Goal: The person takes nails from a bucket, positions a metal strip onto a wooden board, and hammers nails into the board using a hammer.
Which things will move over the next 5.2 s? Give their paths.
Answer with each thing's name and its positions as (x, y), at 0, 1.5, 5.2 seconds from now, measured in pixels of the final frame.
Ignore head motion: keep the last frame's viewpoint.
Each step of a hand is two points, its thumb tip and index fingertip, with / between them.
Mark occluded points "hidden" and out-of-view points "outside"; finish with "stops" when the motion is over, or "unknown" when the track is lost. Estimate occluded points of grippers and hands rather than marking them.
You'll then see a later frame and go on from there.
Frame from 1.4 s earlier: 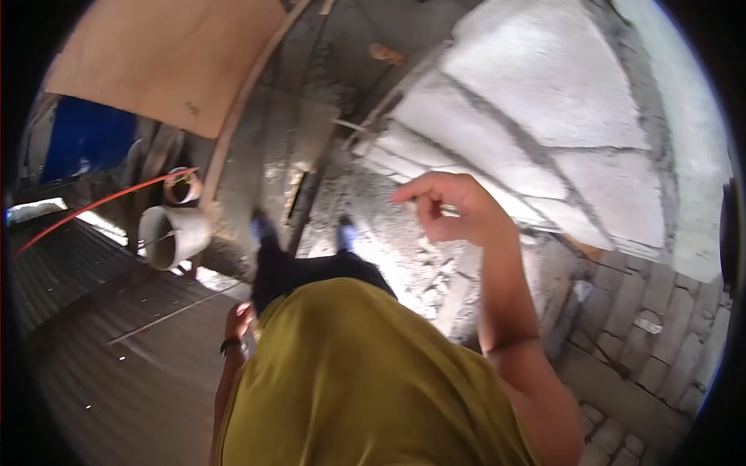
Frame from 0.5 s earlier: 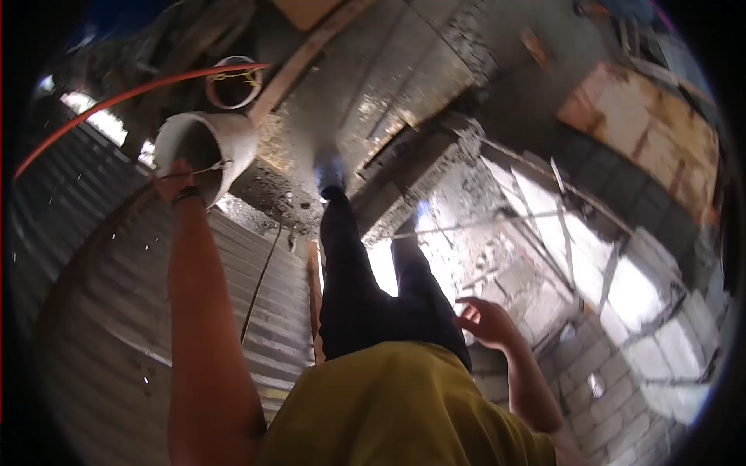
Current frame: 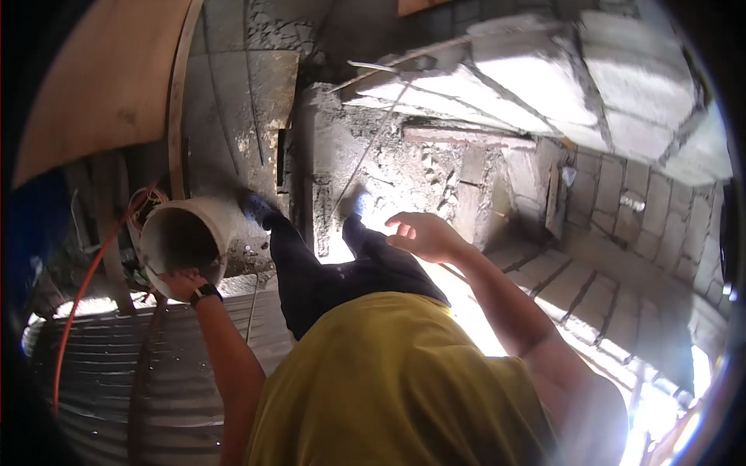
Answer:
large white bucket: (189, 245) (539, 228) (482, 195)
left hand: (162, 276)/(177, 272) (515, 214)/(505, 222) unknown
right hand: (392, 240)/(391, 225) (493, 229)/(492, 222) unknown

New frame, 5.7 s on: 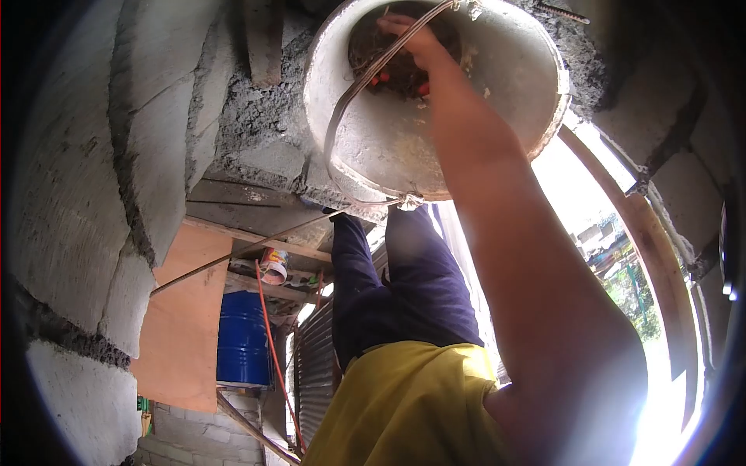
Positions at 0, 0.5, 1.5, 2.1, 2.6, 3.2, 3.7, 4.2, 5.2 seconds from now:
large white bucket: (431, 93) (431, 93) (431, 93) (436, 121) (298, 388) outside (273, 322) (304, 251) (305, 254)
rusty nails: hidden hidden (334, 166) hidden hidden hidden (389, 421) (362, 352) hidden

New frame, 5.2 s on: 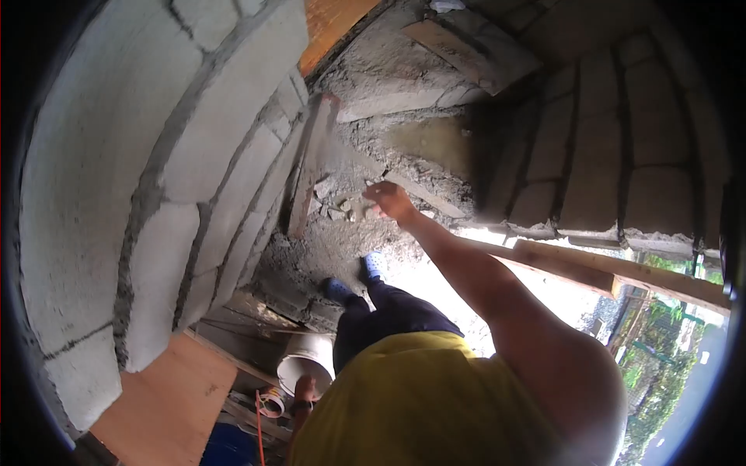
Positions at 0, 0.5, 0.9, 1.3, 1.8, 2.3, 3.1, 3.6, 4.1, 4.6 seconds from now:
cement-stained wooden plank: (312, 163) (308, 170) (310, 206) (361, 200) (642, 171) (454, 7) (380, 7) (366, 22) outside outside
left hand: (315, 378)/(314, 380) (327, 383)/(321, 387) (317, 393)/(320, 401) (291, 359)/(294, 376) (275, 308)/(281, 320) (302, 221)/(306, 237) outside outside outside outside
right hand: (361, 193)/(364, 192) (312, 125)/(319, 119) (313, 208)/(322, 183) (358, 221)/(381, 184) unknown

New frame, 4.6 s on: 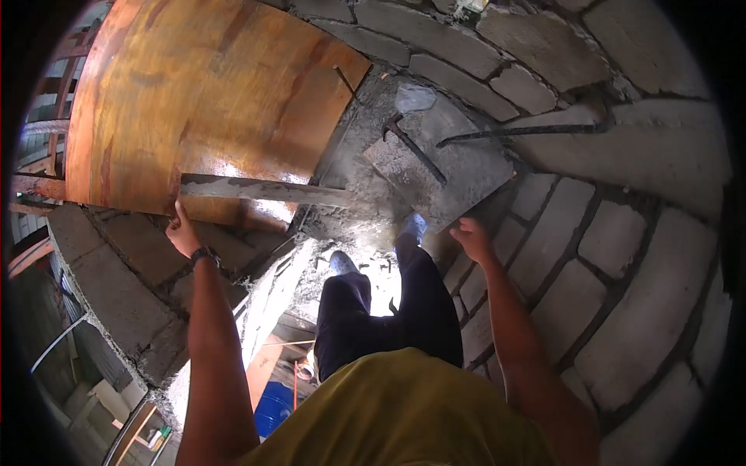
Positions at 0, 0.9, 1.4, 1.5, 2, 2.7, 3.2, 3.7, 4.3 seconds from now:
cement-stained wooden plank: (266, 190) (209, 236) stops
claw hammer: (414, 148) (409, 140) (338, 195) (265, 229) (110, 312) (133, 335) (136, 336) (144, 342) (144, 346)
rusty nails: hidden hidden hidden hidden hidden (130, 373) (141, 382) (140, 364) (139, 361)
left hand: (189, 201)/(188, 215) (326, 339)/(329, 338) (196, 437)/(196, 432) (167, 440)/(166, 434) (131, 379)/(129, 376) (130, 382)/(129, 376) (143, 381)/(142, 380) (141, 375)/(138, 374) (138, 370)/(136, 370)
right hand: (450, 230)/(459, 218) (420, 162)/(433, 161) (345, 257)/(357, 246) (261, 288)/(278, 280) (157, 395)/(165, 391) (154, 388)/(163, 377) (157, 390)/(169, 380) (161, 394)/(179, 382) (155, 399)/(176, 376)

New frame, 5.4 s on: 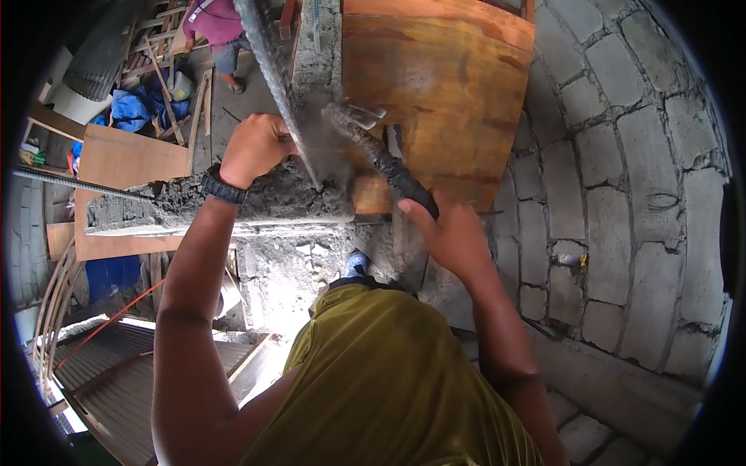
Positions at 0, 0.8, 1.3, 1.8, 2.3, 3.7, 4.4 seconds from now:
claw hammer: (382, 157) (381, 166) (481, 228) (583, 222) (575, 222) (673, 251) hidden
rusty nails: (305, 147) (325, 150) (401, 191) (494, 248) (502, 253) (655, 229) hidden
left hand: (299, 145)/(294, 140) (306, 149)/(298, 144) (188, 162)/(197, 150) (471, 241)/(470, 244) (486, 237)/(488, 249) (658, 215)/(657, 213) unknown
right hand: (402, 207)/(430, 215) (405, 212)/(429, 211) (459, 267)/(458, 276) (522, 262)/(520, 236) (526, 257)/(523, 252) (656, 248)/(651, 244) unknown

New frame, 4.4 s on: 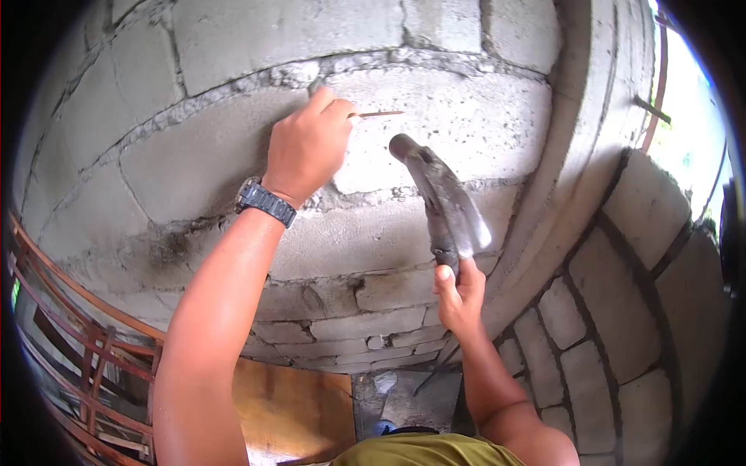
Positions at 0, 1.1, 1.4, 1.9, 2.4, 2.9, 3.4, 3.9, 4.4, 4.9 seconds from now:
cement-stained wooden plank: outside outside outside outside outside outside outside (321, 465) (310, 461) (186, 430)
claw hammer: (443, 221) (417, 183) (396, 231) (294, 308) (343, 295) (286, 365) (322, 428) (349, 432) (335, 430) (290, 413)
rusty nails: (375, 114) (357, 115) (290, 256) (258, 319) (306, 345) hidden hidden hidden hidden hidden
left hand: (347, 121)/(349, 115) (352, 120)/(343, 118) (284, 272)/(294, 277) (261, 331)/(275, 329) (255, 377)/(250, 358) (283, 406)/(290, 411) (295, 460)/(298, 460) (286, 461)/outside (293, 454)/(288, 464) (170, 436)/(156, 447)
right hand: (437, 264)/(438, 260) (415, 222)/(429, 228) (377, 290)/(377, 298) (297, 369)/(307, 363) (323, 357)/(329, 357) (297, 408)/(302, 408) (333, 448)/(342, 447) (359, 446)/(365, 444) (344, 443)/(354, 441) (302, 426)/(314, 426)

